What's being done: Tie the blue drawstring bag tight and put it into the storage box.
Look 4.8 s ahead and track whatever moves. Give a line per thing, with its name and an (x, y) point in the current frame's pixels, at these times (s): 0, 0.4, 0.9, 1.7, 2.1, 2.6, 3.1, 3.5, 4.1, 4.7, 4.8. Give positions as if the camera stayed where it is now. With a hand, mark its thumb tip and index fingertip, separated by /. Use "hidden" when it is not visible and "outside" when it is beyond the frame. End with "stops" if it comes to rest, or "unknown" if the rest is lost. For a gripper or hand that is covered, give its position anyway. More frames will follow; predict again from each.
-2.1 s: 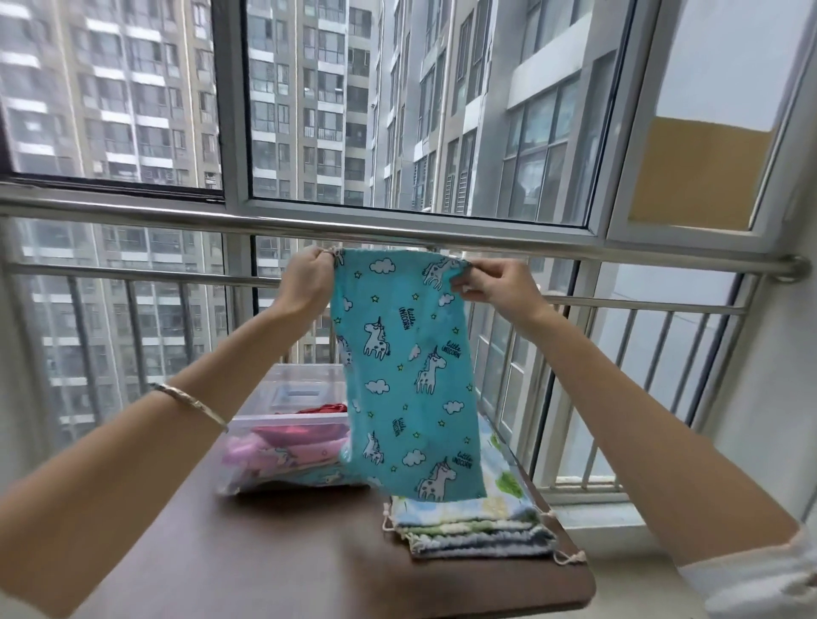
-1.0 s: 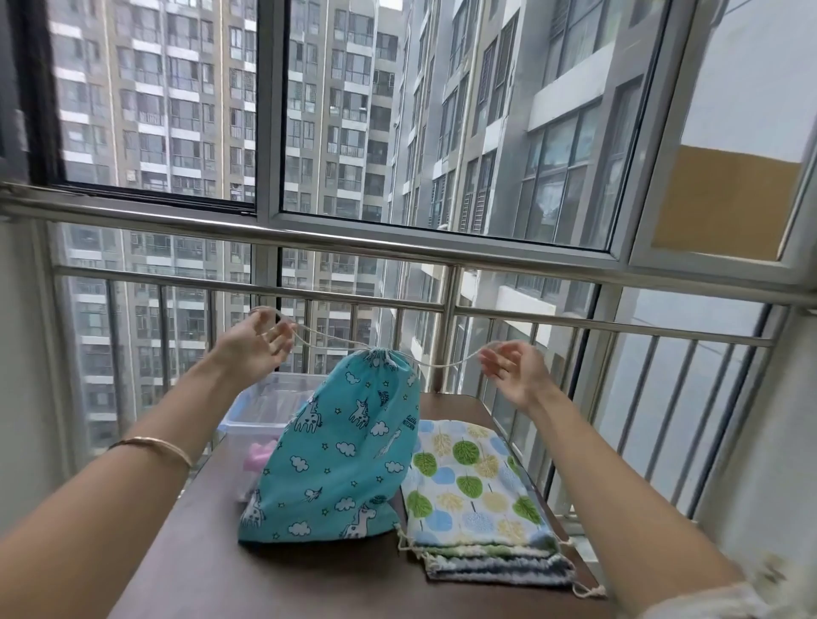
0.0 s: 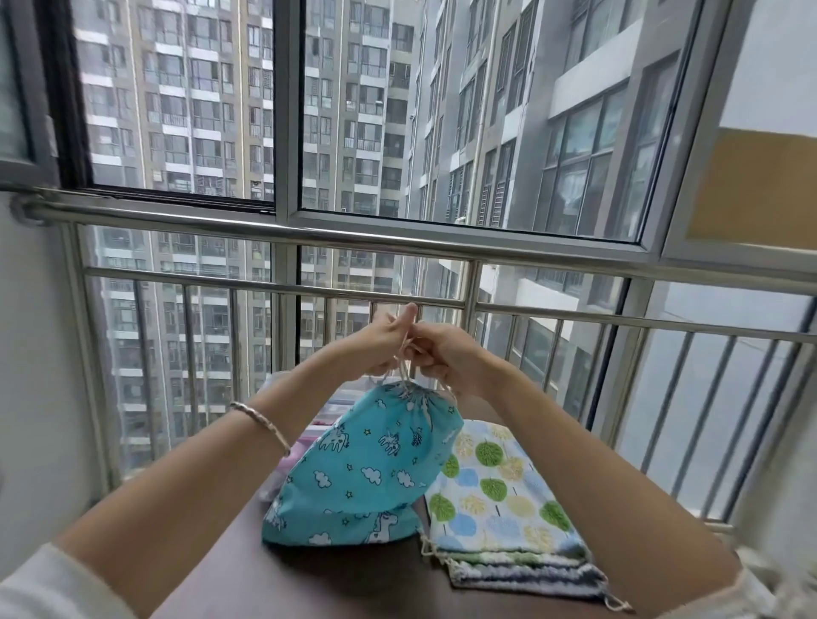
left hand: (424, 314)/(416, 354) (423, 343)/(422, 363) (413, 333)/(407, 352) (368, 353)/(373, 353) (421, 328)/(420, 348) (434, 337)/(424, 364) (408, 351)/(411, 370) (424, 361)/(422, 371) (417, 354)/(407, 370) (410, 341)/(410, 360) (412, 340)/(407, 360)
right hand: (409, 325)/(398, 346) (422, 327)/(421, 349) (411, 358)/(407, 356) (430, 359)/(434, 374) (397, 348)/(393, 373) (419, 338)/(415, 348) (405, 341)/(402, 347) (421, 326)/(408, 341) (407, 355)/(404, 358) (409, 352)/(410, 355) (410, 349)/(413, 346)

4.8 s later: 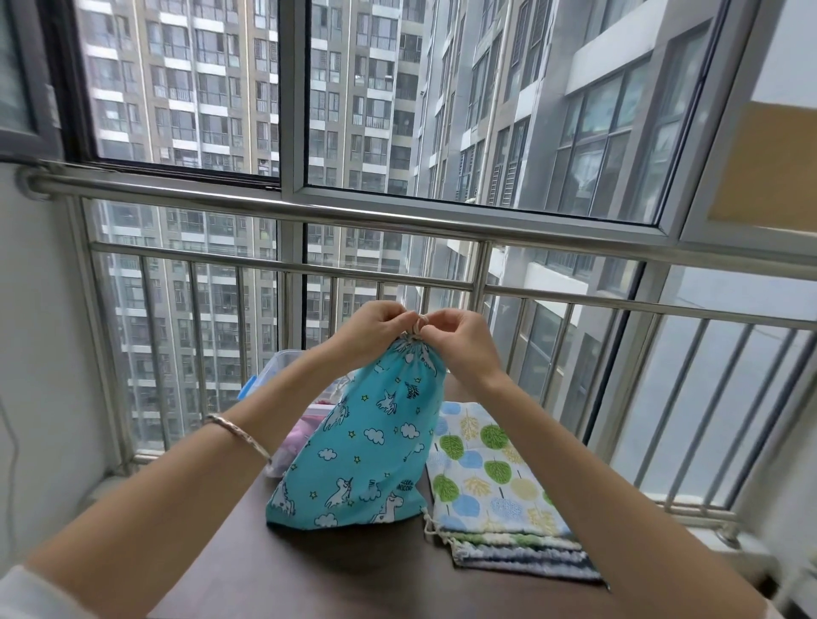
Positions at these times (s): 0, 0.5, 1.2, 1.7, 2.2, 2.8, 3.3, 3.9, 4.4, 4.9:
left hand: (418, 317)/(412, 337) (415, 313)/(415, 335) (405, 330)/(393, 351) (408, 327)/(414, 309) (413, 330)/(418, 312) (406, 324)/(416, 301) (413, 330)/(406, 310) (408, 325)/(408, 324) (409, 315)/(400, 335) (403, 320)/(400, 333)
right hand: (415, 327)/(418, 324) (413, 321)/(416, 329) (408, 351)/(425, 375) (409, 342)/(407, 343) (402, 354)/(407, 366) (407, 345)/(399, 339) (410, 338)/(409, 320) (411, 334)/(408, 342) (392, 330)/(406, 328) (400, 325)/(407, 318)

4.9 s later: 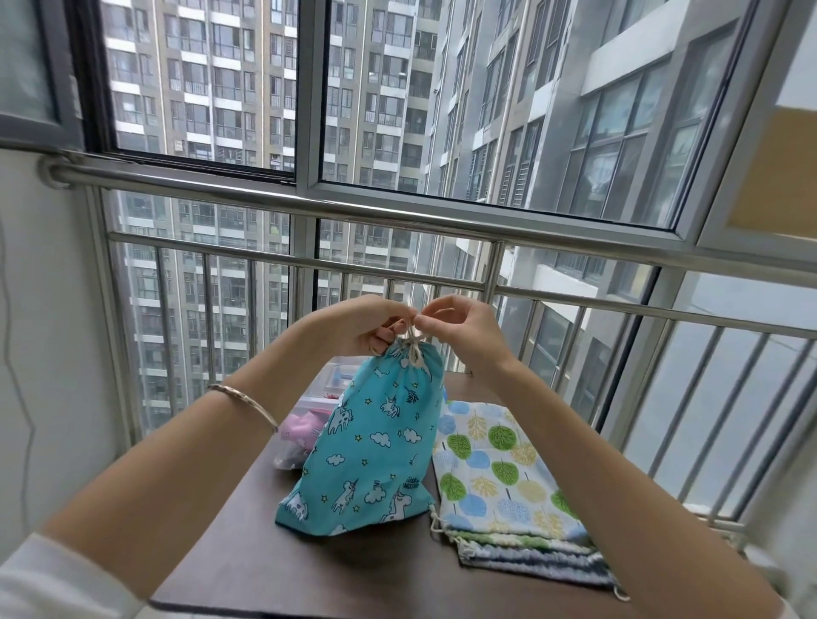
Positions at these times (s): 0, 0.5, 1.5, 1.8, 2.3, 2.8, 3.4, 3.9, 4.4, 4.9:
turquoise unicorn drawstring bag: (373, 443) (371, 445) (371, 443) (374, 446) (385, 443) (404, 324) (361, 365) (362, 385) (351, 397) (350, 408)
left hand: (417, 318)/(414, 332) (413, 319)/(408, 334) (399, 325)/(387, 349) (398, 324)/(393, 355) (380, 338)/(381, 370) (401, 383)/(414, 397) (314, 371)/(320, 376) (306, 413)/(328, 385) (311, 420)/(329, 391) (317, 401)/(333, 400)
right hand: (415, 323)/(421, 317) (443, 318)/(445, 316) (451, 340)/(454, 358) (453, 345)/(457, 367) (410, 332)/(417, 331) (450, 203)/(445, 183) (441, 367)/(442, 368) (416, 377)/(415, 370) (388, 416)/(383, 400) (394, 423)/(380, 417)

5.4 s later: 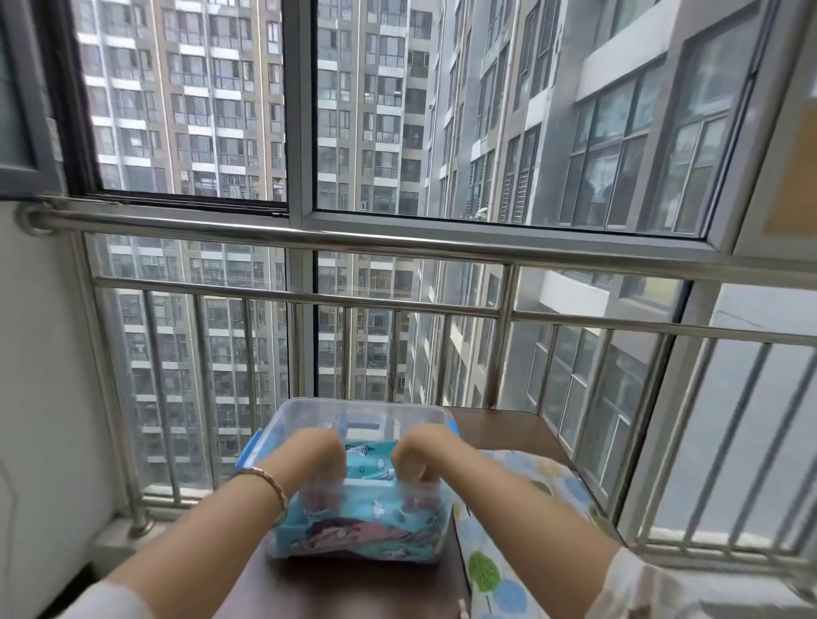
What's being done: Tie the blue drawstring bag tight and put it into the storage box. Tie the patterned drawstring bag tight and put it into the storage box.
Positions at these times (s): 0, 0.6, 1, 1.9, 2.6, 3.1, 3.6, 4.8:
turquoise unicorn drawstring bag: (366, 488) (309, 524) stops
white tree-patterned drawstring bag: (517, 536) (517, 536) (530, 533) (537, 408) (493, 432) (426, 494) (411, 522) (419, 564)
left hand: (332, 513)/(313, 498) (473, 452)/(474, 457) outside/(474, 600) (484, 309)/(485, 307) (409, 274)/(424, 297) (344, 337)/(337, 365) (265, 415)/(226, 450) (448, 306)/(470, 315)
right hand: (419, 474)/(426, 484) (503, 443)/(477, 458) outside/(608, 612) (622, 339)/(608, 332) (597, 313)/(605, 339) (510, 393)/(536, 424) (562, 395)/(579, 423) (407, 430)/(388, 440)

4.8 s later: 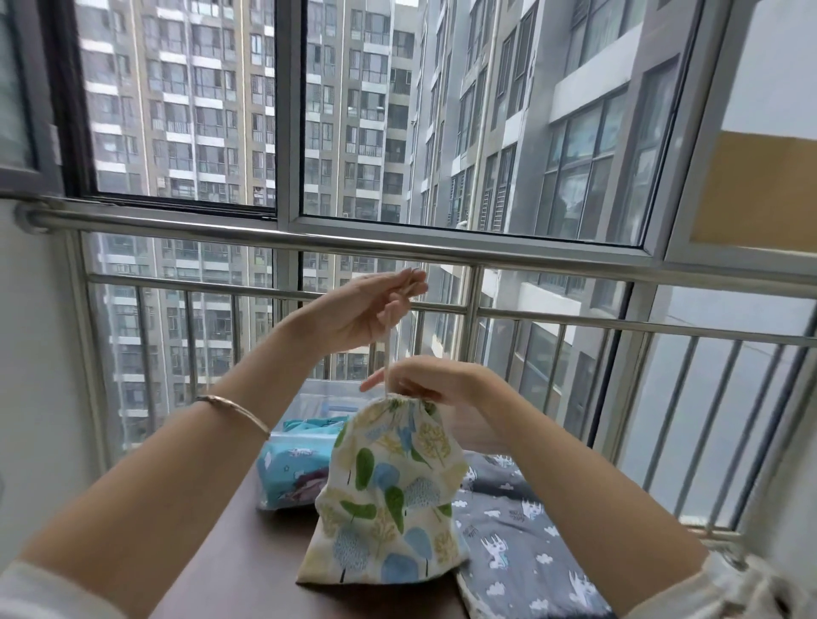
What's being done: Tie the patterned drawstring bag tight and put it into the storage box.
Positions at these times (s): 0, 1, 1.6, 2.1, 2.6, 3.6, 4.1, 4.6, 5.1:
white tree-patterned drawstring bag: (389, 495) (392, 475) (390, 481) (389, 478) (387, 481) (391, 490) stops
left hand: (410, 281)/(426, 288) (362, 367)/(360, 384) (399, 359)/(396, 376) (397, 359)/(398, 368) (394, 359)/(395, 378) (402, 382)/(402, 381) (407, 370)/(411, 359) (405, 382)/(409, 369) (405, 381)/(398, 353)
right hand: (380, 385)/(365, 396) (411, 332)/(405, 354) (405, 374)/(398, 357) (394, 374)/(394, 378) (390, 370)/(385, 340) (413, 386)/(425, 396) (399, 373)/(396, 390) stops

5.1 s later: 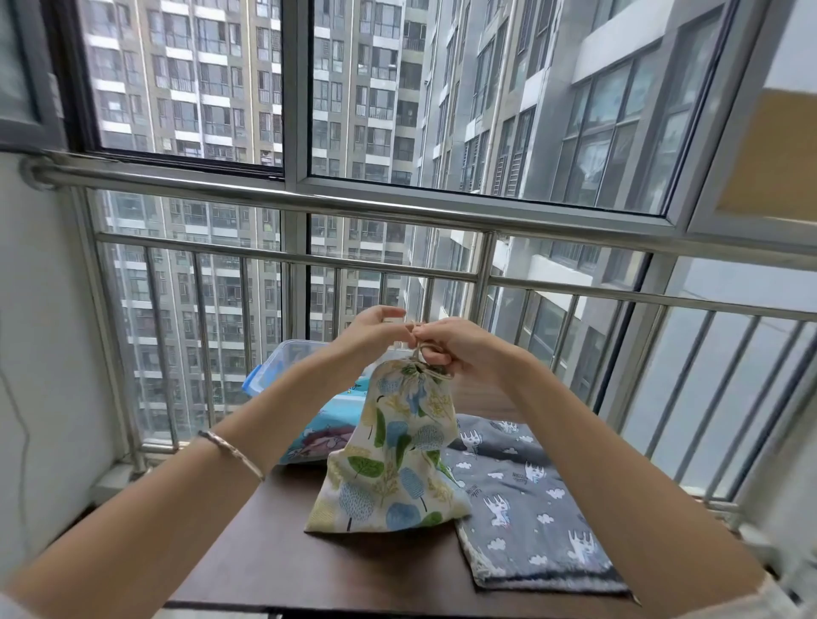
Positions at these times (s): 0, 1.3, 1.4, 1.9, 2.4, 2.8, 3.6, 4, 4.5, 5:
left hand: (415, 344)/(408, 317) (413, 350)/(427, 341) (413, 349)/(421, 345) (391, 331)/(393, 330) (411, 347)/(415, 347) (423, 339)/(422, 346) (417, 343)/(412, 358) (424, 330)/(426, 340) (419, 331)/(420, 347) (401, 325)/(396, 328)
right hand: (414, 333)/(409, 349) (416, 314)/(390, 320) (416, 314)/(394, 322) (427, 309)/(416, 319) (418, 323)/(410, 331) (419, 326)/(422, 330) (419, 335)/(412, 339) (423, 332)/(418, 343) (409, 335)/(419, 338) (451, 335)/(454, 336)

